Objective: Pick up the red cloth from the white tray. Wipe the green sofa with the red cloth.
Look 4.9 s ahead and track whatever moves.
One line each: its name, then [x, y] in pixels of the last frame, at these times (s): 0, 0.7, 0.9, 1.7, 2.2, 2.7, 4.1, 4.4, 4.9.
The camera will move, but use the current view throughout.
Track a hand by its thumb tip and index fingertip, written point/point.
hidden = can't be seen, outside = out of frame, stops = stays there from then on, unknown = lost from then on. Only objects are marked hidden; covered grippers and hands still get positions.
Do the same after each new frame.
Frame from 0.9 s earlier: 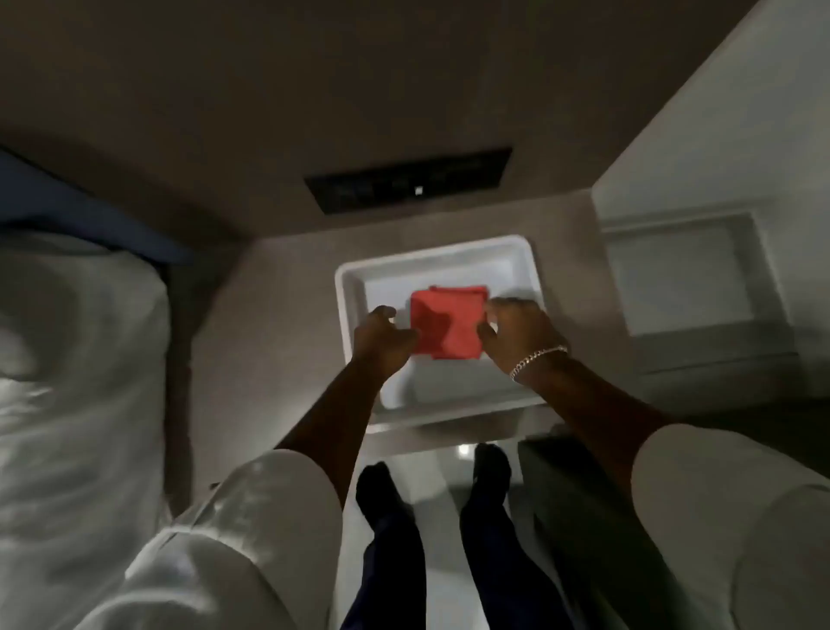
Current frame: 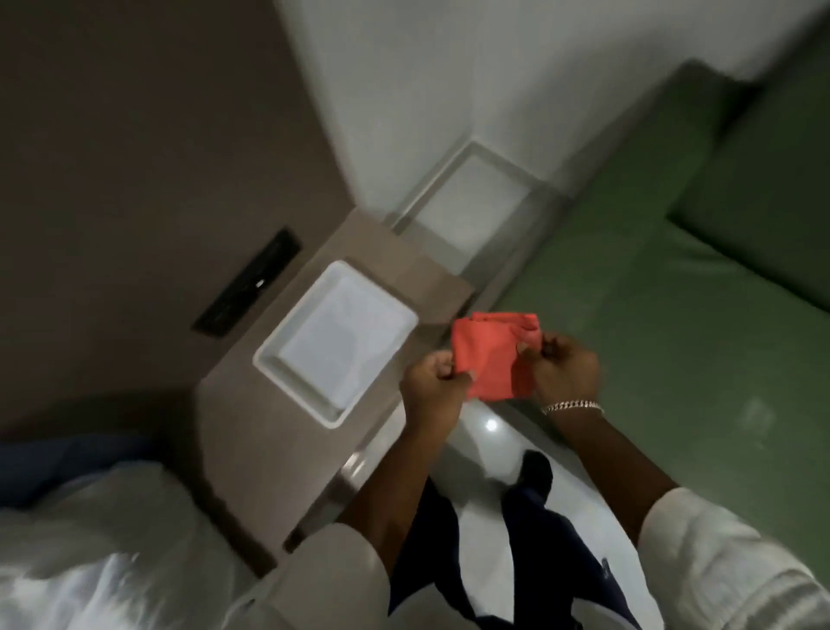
folded red cloth: [497, 355] [749, 473] [740, 461] [755, 424] [729, 434] outside outside outside outside
left hand: [474, 376]/[466, 369] [701, 443]/[693, 428] [688, 406]/[688, 371] [688, 395]/[694, 351] [675, 383]/[679, 345] [815, 494]/[818, 447] outside outside outside
right hand: [521, 344]/[523, 349] [783, 489]/[801, 484] [707, 451]/[734, 441] [727, 407]/[749, 390] [702, 440]/[715, 411] outside outside outside outside

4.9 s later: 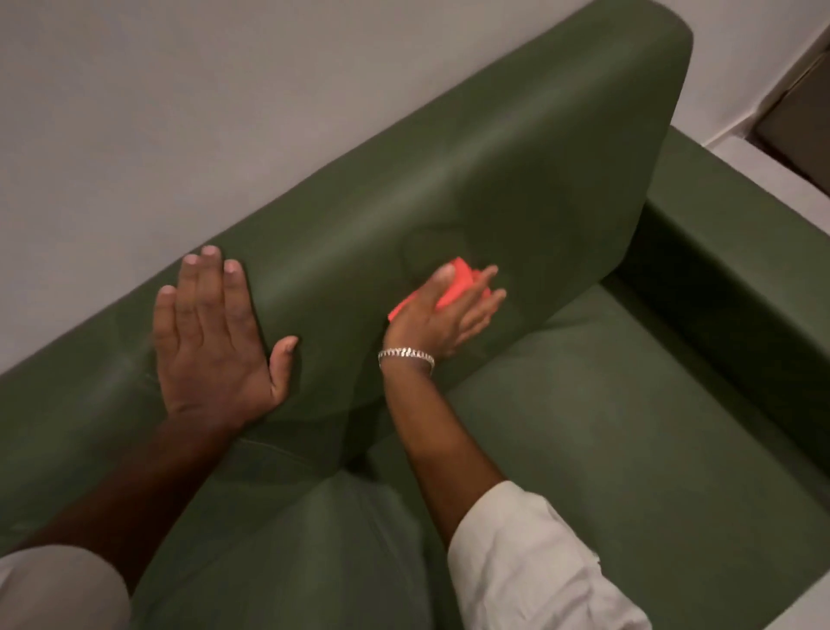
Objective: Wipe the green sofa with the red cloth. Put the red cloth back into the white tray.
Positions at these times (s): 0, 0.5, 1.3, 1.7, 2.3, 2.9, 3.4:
folded red cloth: [441, 292] [369, 326] [70, 487] [5, 565] [127, 565] outside hidden
left hand: [283, 328]/[220, 256] [254, 356]/[200, 276] outside outside outside outside unknown
right hand: [448, 266]/[489, 265] [349, 307]/[410, 294] [20, 486]/[128, 443] outside/[31, 523] [102, 568]/[176, 512] outside unknown

